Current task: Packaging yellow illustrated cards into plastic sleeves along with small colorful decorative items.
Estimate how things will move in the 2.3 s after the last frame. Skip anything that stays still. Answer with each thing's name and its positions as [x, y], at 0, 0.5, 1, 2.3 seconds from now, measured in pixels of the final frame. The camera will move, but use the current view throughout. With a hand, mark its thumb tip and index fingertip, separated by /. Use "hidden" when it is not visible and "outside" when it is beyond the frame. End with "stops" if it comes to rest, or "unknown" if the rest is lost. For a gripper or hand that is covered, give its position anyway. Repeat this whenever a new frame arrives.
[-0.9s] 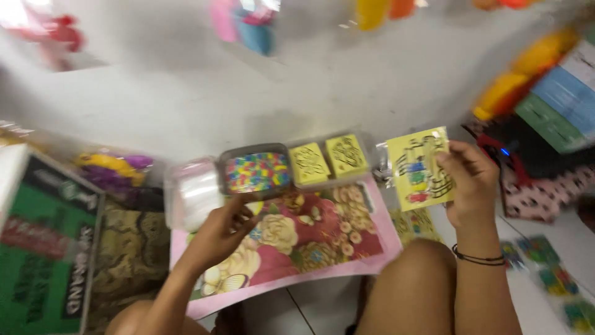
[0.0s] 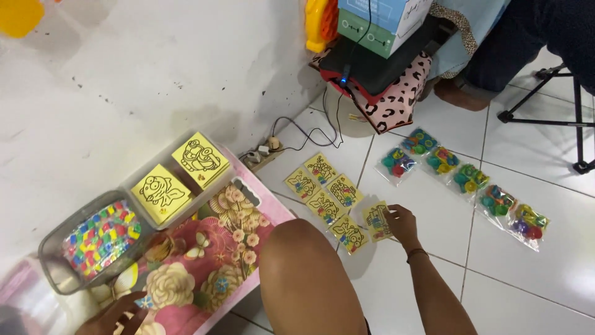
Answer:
yellow illustrated card in plastic sleeve: [378, 221] [373, 218] [370, 222] [366, 221]
right hand: [386, 213]/[387, 210] [377, 213]/[380, 203] [359, 237]/[364, 217] [356, 237]/[360, 218]

